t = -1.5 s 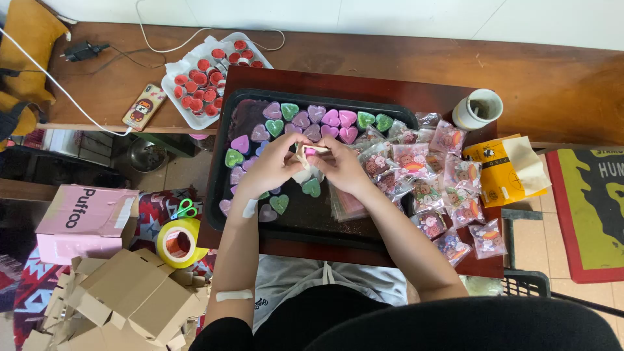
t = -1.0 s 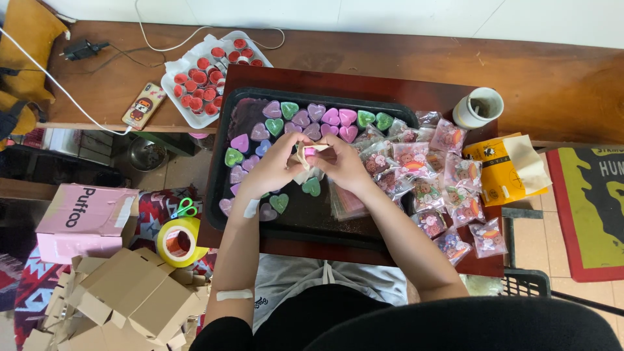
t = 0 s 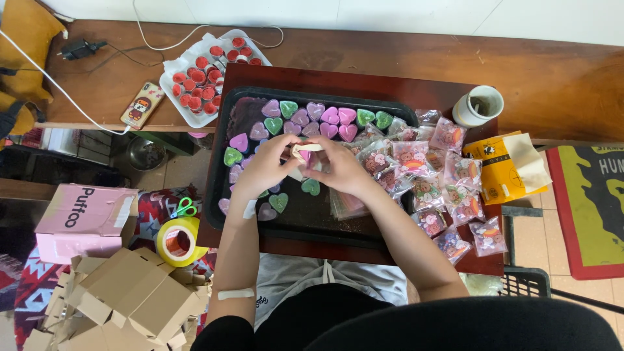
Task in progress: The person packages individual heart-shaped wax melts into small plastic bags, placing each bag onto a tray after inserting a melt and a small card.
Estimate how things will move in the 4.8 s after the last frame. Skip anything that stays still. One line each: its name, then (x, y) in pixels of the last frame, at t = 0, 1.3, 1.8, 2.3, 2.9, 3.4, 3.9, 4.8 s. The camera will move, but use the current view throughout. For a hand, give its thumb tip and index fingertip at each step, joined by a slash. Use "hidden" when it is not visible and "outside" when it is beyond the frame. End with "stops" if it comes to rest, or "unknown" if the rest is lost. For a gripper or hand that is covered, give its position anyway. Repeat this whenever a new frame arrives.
pink heart-shaped wax melt: (303, 154) (364, 131) (351, 153) (343, 211) (348, 214) (367, 130) (374, 131) (343, 143)
cream paper tissue: (302, 166) (323, 153) (291, 142) stops
small printed plastic bag: hidden (352, 191) (347, 179) (332, 151) (292, 112) (317, 124) (314, 143) (311, 144)
left hand: (301, 160)/(302, 145) (308, 150)/(315, 128) (337, 184)/(337, 182) (318, 144)/(315, 145) (268, 115)/(270, 111) (295, 135)/(299, 131) (312, 140)/(310, 126) (305, 137)/(309, 130)
right hand: (305, 173)/(304, 143) (364, 135)/(361, 115) (352, 146)/(349, 130) (336, 212)/(330, 207) (338, 214)/(334, 209) (363, 137)/(370, 123) (366, 141)/(386, 115) (341, 158)/(354, 146)

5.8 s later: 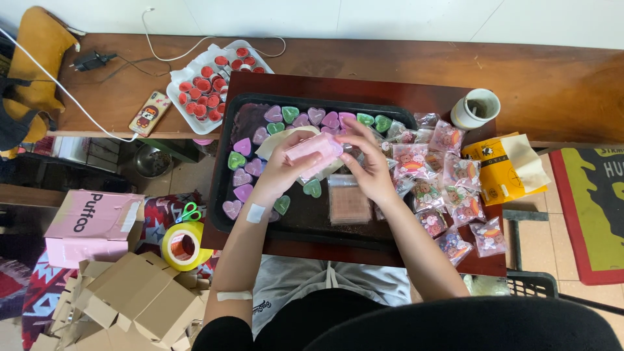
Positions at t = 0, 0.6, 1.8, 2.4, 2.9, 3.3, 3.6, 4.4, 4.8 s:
pink heart-shaped wax melt: (329, 147) (314, 150) (330, 167) (328, 172) (329, 177) (328, 175) (332, 164) (369, 145) (451, 153)
cream paper tissue: (293, 148) (293, 148) (293, 148) (293, 148) (293, 148) (293, 148) (293, 148) (293, 148) (307, 147)
small printed plastic bag: (314, 153) (312, 152) (330, 161) (328, 167) (329, 170) (328, 169) (332, 159) (371, 143) (448, 145)
left hand: (317, 159)/(318, 141) (320, 159)/(322, 137) (317, 152)/(320, 144) (314, 156)/(315, 156) (316, 155)/(318, 157) (308, 153)/(311, 157) (317, 155)/(317, 146) (328, 157)/(325, 146) (329, 156)/(324, 147)
right hand: (340, 157)/(336, 140) (335, 168)/(331, 154) (348, 151)/(350, 142) (348, 162)/(352, 161) (350, 162)/(349, 163) (343, 161)/(343, 159) (348, 154)/(353, 134) (391, 140)/(401, 133) (449, 142)/(453, 142)

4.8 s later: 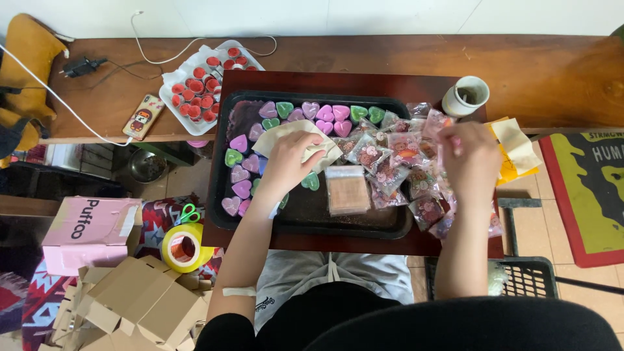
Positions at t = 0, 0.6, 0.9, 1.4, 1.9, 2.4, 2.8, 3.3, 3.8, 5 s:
cream paper tissue: (302, 143) (308, 147) (308, 147) (305, 148) (309, 151) (310, 150) (305, 155) (314, 151) stops
green heart-shaped wax melt: (284, 201) (284, 201) (284, 201) (284, 201) (279, 203) (282, 197) (311, 150) (310, 145) stops
left hand: (324, 152)/(318, 143) (317, 150)/(312, 141) (301, 143)/(295, 129) (284, 143)/(282, 119) (292, 143)/(287, 129) (289, 141)/(286, 127) (299, 144)/(297, 140) (310, 153)/(306, 133) (305, 151)/(308, 137) (302, 155)/(308, 129)
right hand: (442, 134)/(446, 134) (421, 144)/(428, 135) (376, 160)/(378, 147) (307, 200)/(303, 175) (289, 216)/(276, 188) (284, 211)/(278, 188) (312, 162)/(325, 129) (315, 161)/(326, 123) (311, 163)/(325, 124) (309, 161)/(321, 129)

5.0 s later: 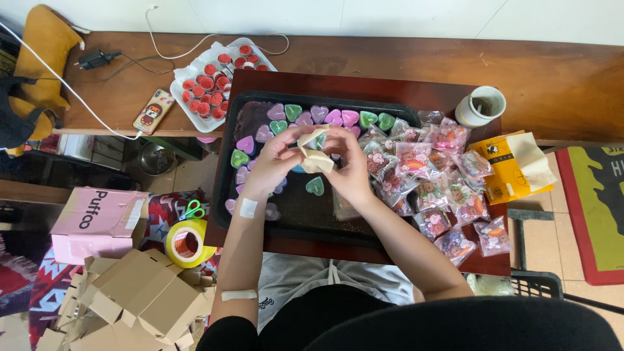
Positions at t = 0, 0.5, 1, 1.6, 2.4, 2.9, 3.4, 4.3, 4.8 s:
cream paper tissue: (315, 154) (313, 157) (302, 146) (284, 135) (296, 158) (300, 167) (308, 161) (300, 179) (300, 179)
green heart-shaped wax melt: (316, 142) (316, 143) (304, 175) (290, 212) stops
green heart-shaped wax melt: (315, 186) (315, 186) (315, 186) (313, 193) (310, 204) (315, 181) stops
small printed plastic bag: hidden hidden hidden hidden hidden hidden (349, 196) (345, 178) (354, 155)
left hand: (305, 156)/(312, 130) (307, 155)/(312, 129) (297, 144)/(301, 131) (268, 128)/(277, 119) (296, 130)/(287, 133) (303, 137)/(301, 140) (328, 152)/(319, 139) (341, 186)/(336, 164) (340, 193)/(337, 154)
right hand: (313, 162)/(326, 131) (312, 163)/(325, 134) (308, 165)/(315, 139) (294, 227)/(287, 203) (313, 212)/(308, 192) (314, 189)/(313, 162) (349, 210)/(349, 184) (352, 180)/(352, 176) (353, 145)/(357, 141)

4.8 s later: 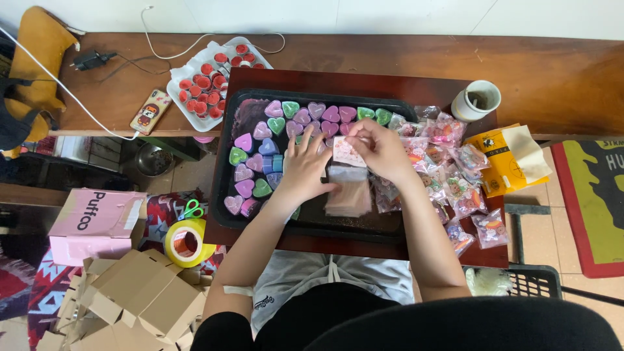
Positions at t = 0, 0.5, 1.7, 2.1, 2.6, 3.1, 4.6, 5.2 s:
green heart-shaped wax melt: (295, 213) (295, 213) (295, 213) (290, 212) (330, 138) (330, 137) (325, 151) (313, 148)
small printed plastic bag: (349, 151) (348, 142) (298, 140) (298, 141) (312, 138) (315, 140) (320, 151) (312, 147)
left hand: (337, 190)/(332, 150) (339, 187)/(334, 133) (297, 133)/(296, 127) (299, 135)/(299, 133) (313, 141)/(305, 137) (318, 149)/(307, 145) (327, 160)/(322, 138) (315, 147)/(314, 128)
right hand: (348, 141)/(352, 137) (357, 124)/(358, 124) (313, 229)/(292, 198) (300, 224)/(295, 203) (334, 147)/(334, 136) (340, 142)/(334, 137) (339, 147)/(343, 151) (332, 150)/(340, 131)

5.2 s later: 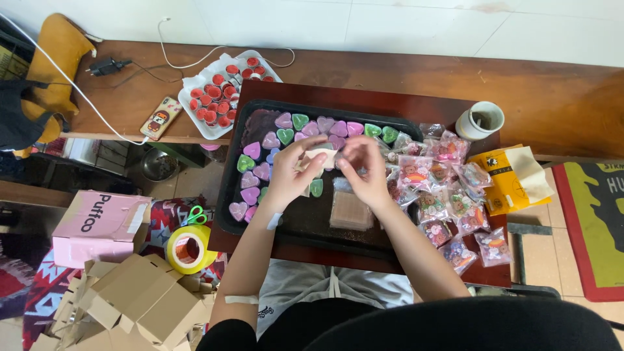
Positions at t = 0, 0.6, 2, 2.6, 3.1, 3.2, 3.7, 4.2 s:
green heart-shaped wax melt: (323, 159) (326, 163) (333, 177) (331, 177) (330, 178) (329, 177) (330, 172) (332, 159)
small printed plastic bag: (321, 158) (326, 161) (333, 172) (331, 172) (330, 173) (329, 172) (330, 168) (332, 155)
left hand: (324, 158)/(323, 140) (322, 155)/(322, 146) (321, 160)/(326, 148) (316, 159)/(318, 160) (313, 155)/(317, 156) (303, 149)/(316, 155) (319, 165)/(318, 142) (319, 156)/(321, 145)
right hand: (339, 161)/(348, 143) (338, 158)/(340, 145) (349, 157)/(352, 156) (348, 160)/(348, 161) (354, 161)/(346, 162) (354, 162)/(346, 162) (347, 161)/(350, 146) (353, 149)/(353, 140)

